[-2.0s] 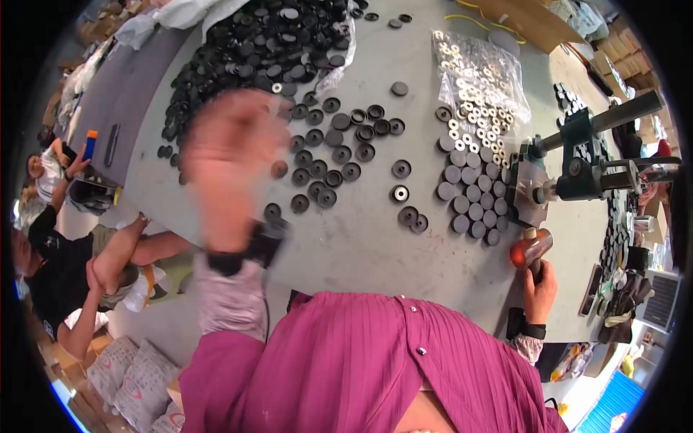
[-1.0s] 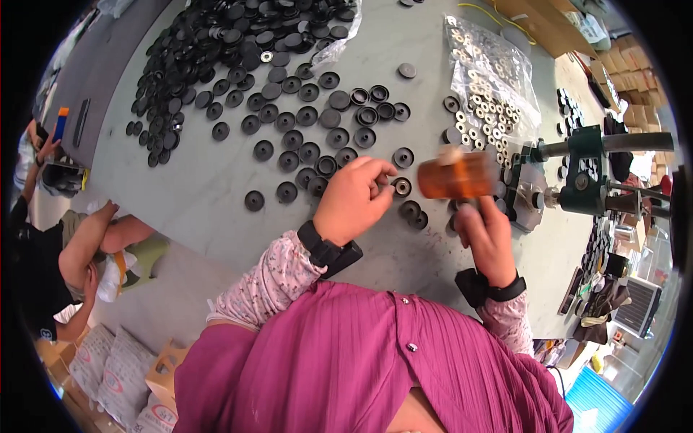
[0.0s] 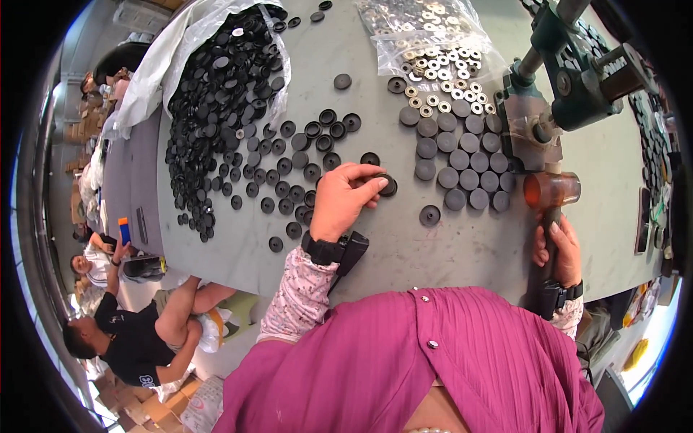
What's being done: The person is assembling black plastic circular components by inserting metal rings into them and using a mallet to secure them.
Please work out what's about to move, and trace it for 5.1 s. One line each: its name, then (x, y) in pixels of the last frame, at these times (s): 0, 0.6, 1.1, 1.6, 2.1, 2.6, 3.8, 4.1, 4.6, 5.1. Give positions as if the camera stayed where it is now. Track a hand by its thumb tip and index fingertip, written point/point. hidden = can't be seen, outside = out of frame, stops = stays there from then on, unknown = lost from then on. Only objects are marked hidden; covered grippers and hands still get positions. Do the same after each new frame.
amber-headed mallet: (551, 195) (538, 183) (519, 196) (462, 151) (515, 175) (506, 175) (504, 176) (504, 172) (500, 173) (495, 176)
black plastic lid: (383, 183) (385, 188) (398, 187) (411, 187) stops
black plastic cap: (342, 81) (342, 81) (342, 81) (342, 81) (338, 83) (352, 228) (361, 271) stops
black plastic cap: (327, 117) (327, 117) (327, 117) (327, 117) (327, 117) (327, 117) (327, 118) (326, 106) (361, 213) (361, 213)
black plastic cap: (337, 130) (337, 130) (337, 130) (337, 130) (337, 130) (337, 130) (337, 130) (337, 130) (337, 130) (331, 109)
left hand: (383, 181)/(382, 172) (392, 185)/(392, 176) (397, 190)/(398, 179) (387, 221)/(378, 196) (344, 85)/(335, 70) (347, 211)/(344, 199) (327, 126)/(332, 109) (323, 116)/(322, 102) (335, 178)/(335, 156) (338, 116)/(327, 105)
right hand: (553, 222)/(541, 215) (536, 216)/(534, 210) (527, 231)/(522, 219) (481, 202)/(473, 173) (525, 210)/(508, 200) (520, 222)/(502, 204) (514, 225)/(499, 206) (514, 222)/(499, 202) (511, 225)/(496, 205) (508, 226)/(492, 206)

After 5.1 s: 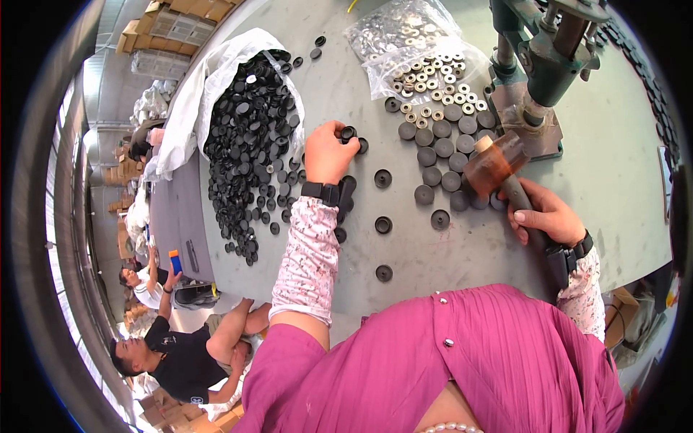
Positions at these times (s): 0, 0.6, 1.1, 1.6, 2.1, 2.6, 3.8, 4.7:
amber-headed mallet: (497, 168) (498, 166) (498, 164) (503, 166) (504, 164) (509, 167) (513, 156) (438, 197)
black plastic cap: (383, 273) (405, 244) (413, 252) stops
black plastic cap: (346, 134) (409, 231) stops
black plastic lid: (440, 220) (440, 220) (440, 220) (424, 220) (343, 157) hidden hidden hidden
handful of metal rings: hidden hidden hidden hidden hidden hidden (343, 184) (353, 221)
left hand: (354, 138)/(344, 131) (406, 254)/(401, 231) (365, 249)/(357, 236) (426, 231)/(421, 216) (350, 160)/(345, 145) (446, 81)/(444, 69) (343, 167)/(356, 162) (366, 214)/(368, 205)
right hand: (516, 215)/(502, 198) (519, 212)/(504, 195) (517, 213)/(503, 194) (522, 217)/(507, 197) (523, 215)/(509, 194) (529, 212)/(523, 207) (536, 199)/(518, 177) (463, 228)/(459, 202)

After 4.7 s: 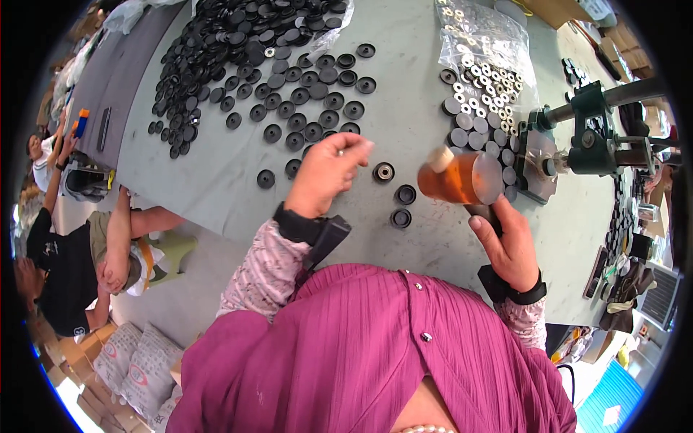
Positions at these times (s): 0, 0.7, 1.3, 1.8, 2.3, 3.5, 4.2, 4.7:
amber-headed mallet: (462, 180) (470, 180) (448, 204) (471, 185) (474, 202) (547, 207) (540, 199) (526, 199)
handful of metal rings: (342, 155) (340, 175) (338, 193) (389, 203) hidden hidden hidden hidden
left hand: (365, 156)/(366, 147) (406, 194)/(410, 185) (352, 163)/(366, 154) (392, 204)/(400, 203) (395, 218)/(401, 209) (364, 202)/(370, 183) (390, 247)/(396, 234) (410, 240)/(421, 224)
right hand: (477, 219)/(478, 194) (472, 215)/(470, 197) (451, 237)/(462, 204) (468, 221)/(471, 202) (481, 227)/(475, 219) (528, 234)/(506, 220) (528, 229)/(505, 214) (522, 230)/(498, 214)

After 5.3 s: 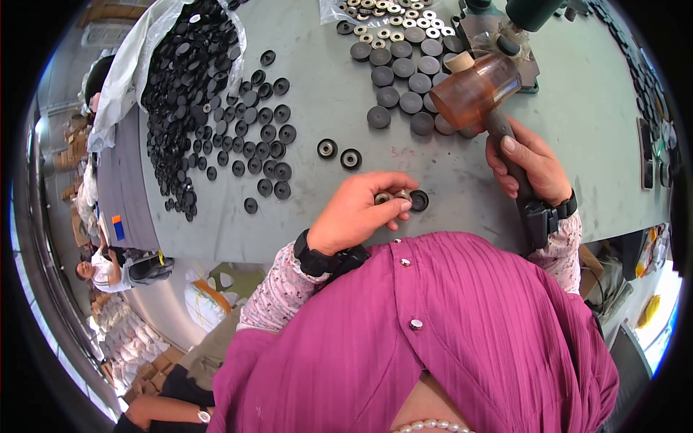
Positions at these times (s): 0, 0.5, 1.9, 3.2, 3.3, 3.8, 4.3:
amber-headed mallet: (478, 94) (478, 93) (527, 153) (521, 162) stops
black plastic cap: (418, 200) (417, 201) hidden (383, 183) stops
handful of metal rings: (386, 198) (396, 192) hidden (111, 234) hidden hidden hidden
metal ring: (403, 196) (416, 200) hidden (383, 183) stops
left hand: (403, 200)/(415, 190) (419, 206)/(424, 195) (410, 180)/(415, 170) (108, 241)/(89, 199) (101, 292)/(82, 288) (90, 278)/(75, 270) (82, 210)/(84, 174)
right hand: (504, 135)/(475, 129) (503, 136)/(474, 130) (529, 185)/(525, 167) (453, 150)/(450, 134) (433, 89)/(426, 75) outside outside

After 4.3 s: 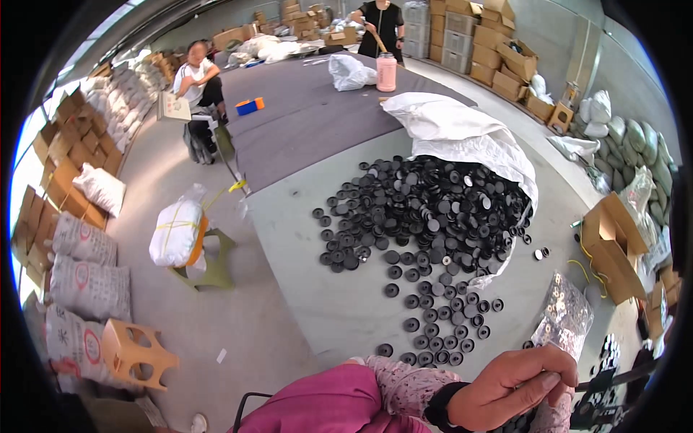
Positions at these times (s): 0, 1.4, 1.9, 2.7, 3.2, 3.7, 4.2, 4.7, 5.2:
black plastic cap: hidden hidden hidden (448, 351) (448, 351) (445, 352) (451, 377) stops
handful of metal rings: hidden hidden hidden (425, 399) (433, 399) (441, 399) (449, 399) (438, 415) (439, 412)
metal ring: hidden hidden hidden (546, 418) (464, 424) (462, 412) (459, 399) (451, 378) (447, 377)
left hand: (557, 388)/(568, 384) (473, 385)/(471, 398) (461, 382)/(460, 395) (446, 391)/(451, 393) (449, 407)/(447, 416) (443, 429)/outside (454, 399)/(454, 408) (437, 422)/(453, 428) (441, 418)/(453, 421)
right hand: (546, 321)/(540, 309) (470, 414)/(471, 407) (473, 414)/(475, 410) (538, 426)/(552, 409) (459, 431)/(468, 417) (448, 359)/(450, 348) (461, 405)/(460, 391) (455, 386)/(457, 373) (478, 351)/(479, 341)

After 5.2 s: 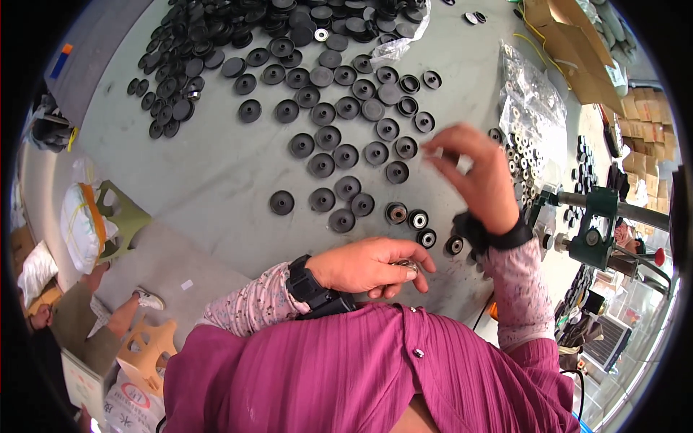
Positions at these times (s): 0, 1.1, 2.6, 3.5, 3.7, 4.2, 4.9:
handful of metal rings: (406, 266) (450, 226) (405, 128) (259, 55) (251, 74) (307, 108) (394, 171)
metal ring: hidden (474, 236) (465, 173) stops
metal ring: hidden hidden (480, 198) (467, 199) (467, 199) hidden hidden
black plastic lid: hidden hidden hidden (332, 163) (341, 144) hidden hidden
black plastic cap: hidden hidden hidden hidden hidden (376, 95) (440, 157)
left hand: (412, 277)/(431, 274) (455, 233)/(446, 231) (409, 131)/(424, 116) (248, 39)/(265, 28) (237, 53)/(255, 49) (333, 80)/(317, 63) (424, 139)/(421, 164)
right hand: (431, 162)/(428, 147) (468, 249)/(468, 224) (474, 206)/(478, 190) (359, 182)/(354, 165) (350, 197)/(347, 178) (382, 118)/(386, 101) (437, 178)/(436, 136)

